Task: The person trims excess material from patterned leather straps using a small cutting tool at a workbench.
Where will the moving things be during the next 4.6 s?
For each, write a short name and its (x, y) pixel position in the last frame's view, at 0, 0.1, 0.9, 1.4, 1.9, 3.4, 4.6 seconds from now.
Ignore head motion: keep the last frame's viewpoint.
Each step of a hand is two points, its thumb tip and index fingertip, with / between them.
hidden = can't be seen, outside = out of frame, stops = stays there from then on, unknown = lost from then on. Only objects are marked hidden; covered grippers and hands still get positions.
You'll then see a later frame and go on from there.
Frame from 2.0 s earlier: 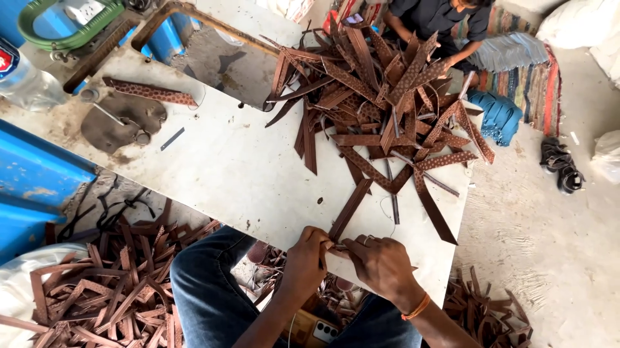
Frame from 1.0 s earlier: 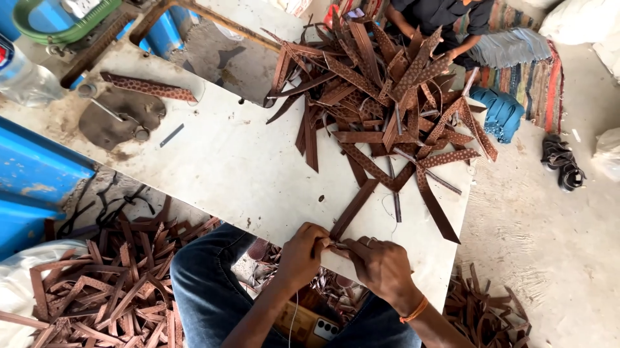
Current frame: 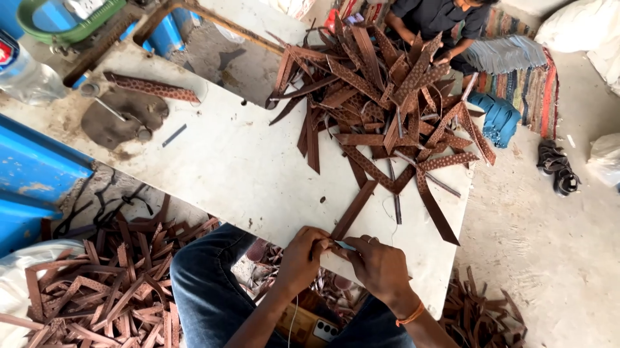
small thread snips: (346, 246) (348, 250) (341, 247) (342, 244) (344, 246) (376, 209) (374, 244)
brown V-shaped leather strap: (421, 172) (421, 172) (421, 172) (421, 172) (421, 172) (421, 172) (306, 222)
left hand: (323, 239)/(325, 240) (323, 240)/(325, 240) (322, 246)/(318, 243) (322, 249)/(318, 245) (313, 237)/(313, 240) (292, 262)/(287, 252) (302, 209)/(315, 224)
right hand: (345, 252)/(345, 243) (348, 254)/(347, 245) (344, 252)/(344, 244) (343, 248)/(341, 240) (344, 252)/(346, 241) (369, 207)/(367, 192) (363, 248)/(371, 228)

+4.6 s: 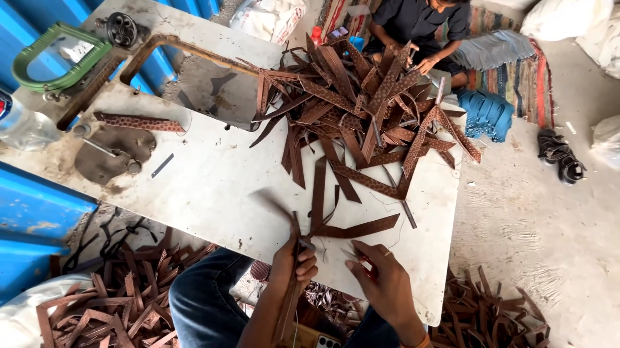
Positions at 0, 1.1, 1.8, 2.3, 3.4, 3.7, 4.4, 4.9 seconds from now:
small thread snips: (360, 259) (309, 235) (322, 234) (345, 228) (388, 255) (422, 283) (387, 287) (367, 255)
brown V-shaped leather strap: (294, 242) (283, 250) (274, 258) (239, 244) (344, 267) (375, 285) (326, 249) (326, 243)
brown V-shaped leather strap: (318, 228) (318, 228) (318, 228) (315, 214) (391, 165) stops
left hand: (291, 229)/(305, 243) (277, 240)/(291, 254) (260, 238)/(280, 250) (245, 261)/(248, 244) (312, 265)/(329, 248) (337, 284)/(346, 257) (325, 247)/(321, 234) (333, 259)/(325, 250)
right hand: (349, 264)/(357, 243) (308, 238)/(311, 227) (315, 244)/(320, 230) (343, 231)/(344, 221) (382, 255)/(368, 251) (394, 277)/(394, 266) (373, 277)/(374, 263) (353, 260)/(353, 260)

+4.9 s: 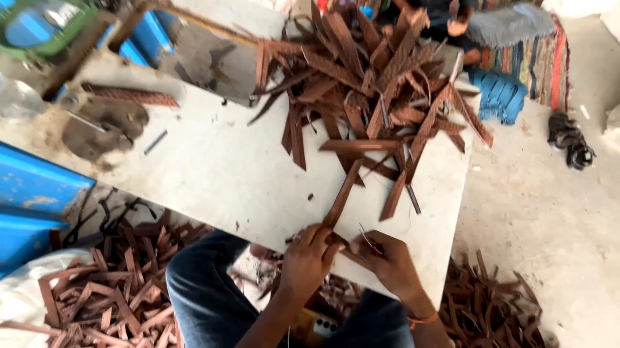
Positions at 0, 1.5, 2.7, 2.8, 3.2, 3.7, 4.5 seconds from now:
small thread snips: (371, 242) (341, 241) (347, 243) stops
left hand: (336, 245)/(327, 235) (328, 236)/(326, 236) (330, 236)/(329, 236) (331, 236)/(328, 236) (332, 239)/(329, 237) (328, 242)/(325, 236) (322, 236)/(322, 236)
right hand: (357, 246)/(356, 246) (341, 247)/(342, 239) (354, 248)/(350, 237) (351, 248)/(350, 238) (348, 247)/(347, 236) (345, 247)/(347, 239) (351, 251)/(347, 236)

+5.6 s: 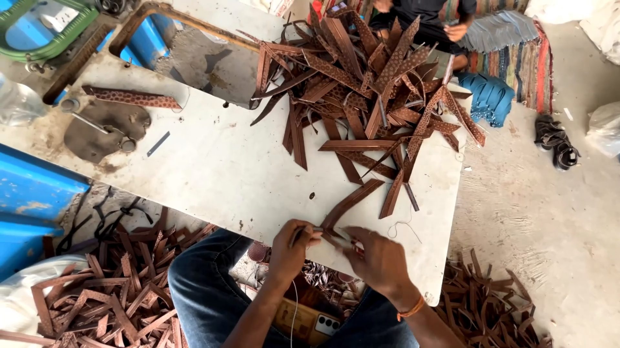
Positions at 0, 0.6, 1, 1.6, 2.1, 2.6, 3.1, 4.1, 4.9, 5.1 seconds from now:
small thread snips: (349, 241) (358, 243) (329, 235) (331, 236) (332, 238) (335, 252) (347, 235) (374, 198) (356, 229) (353, 227)
brown V-shaped leather strap: (327, 226) (328, 228) (326, 226) (326, 228) (324, 227) (333, 244) (155, 295) hidden hidden hidden
brown V-shaped leather strap: (397, 147) (397, 147) (397, 147) (397, 147) (397, 147) (397, 147) (397, 147) (349, 218) (324, 228) (339, 221)
left hand: (309, 226)/(315, 228) (305, 228)/(306, 229) (310, 236)/(307, 232) (310, 235)/(305, 233) (305, 234)/(302, 231) (297, 238)/(303, 237) (273, 290)/(277, 287) (283, 232)/(290, 220) (314, 235)/(322, 205) (336, 233)/(336, 220)
right hand: (337, 246)/(345, 232) (350, 247)/(356, 219) (333, 240)/(337, 235) (329, 241)/(341, 235) (329, 243)/(339, 235) (338, 265)/(342, 255) (261, 263)/(251, 237) (359, 196)/(354, 186) (353, 237)/(355, 222) (355, 231)/(352, 205)

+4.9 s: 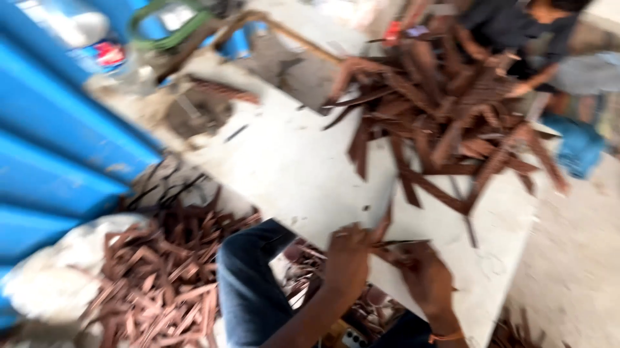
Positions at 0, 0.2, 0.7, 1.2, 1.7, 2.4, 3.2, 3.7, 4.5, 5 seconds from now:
small thread snips: (405, 253) (403, 250) (420, 264) (410, 257) (402, 268) (400, 263) (397, 262) (399, 264) stops
brown V-shaped leather strap: (376, 244) (393, 240) (389, 253) (386, 250) (389, 248) (393, 248) (389, 248) stops
left hand: (362, 249)/(376, 221) (384, 252)/(385, 239) (373, 259)/(376, 247) (390, 264)/(381, 250) (384, 248)/(382, 251) (386, 249)/(385, 251) (379, 247)/(381, 249) (379, 245)/(379, 251) (376, 244)/(377, 251) (379, 255)/(376, 254)
right hand: (401, 260)/(405, 245) (404, 255)/(406, 228) (410, 265)/(414, 259) (400, 259)/(405, 259) (403, 273)/(410, 263) (406, 271)/(406, 262) (403, 270)/(402, 261) (404, 268)/(403, 260) (397, 267)/(397, 259) (398, 269)/(396, 260)

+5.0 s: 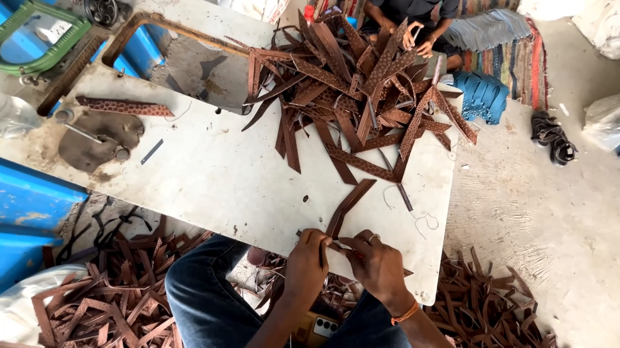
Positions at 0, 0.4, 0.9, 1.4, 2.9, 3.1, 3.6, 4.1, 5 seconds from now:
small thread snips: (346, 249) (341, 246) (336, 242) (335, 241) (332, 247) (332, 245) (332, 244) (327, 240) (349, 281)
brown V-shaped leather strap: (332, 233) (334, 234) (331, 232) (330, 231) (325, 236) (324, 234) (325, 232) (325, 230) (332, 274)
left hand: (327, 242)/(325, 242) (324, 245)/(320, 242) (314, 234)/(316, 238) (313, 237)/(314, 239) (314, 245)/(310, 243) (308, 249)/(306, 240) (310, 238)/(303, 239) (303, 233)/(301, 235) (292, 265)/(296, 265)
right hand: (347, 251)/(344, 242) (343, 250)/(341, 241) (343, 248)/(342, 238) (339, 246)/(338, 238) (335, 252)/(333, 242) (334, 248)/(331, 240) (335, 249)/(332, 237) (332, 245)/(330, 238) (349, 290)/(347, 281)

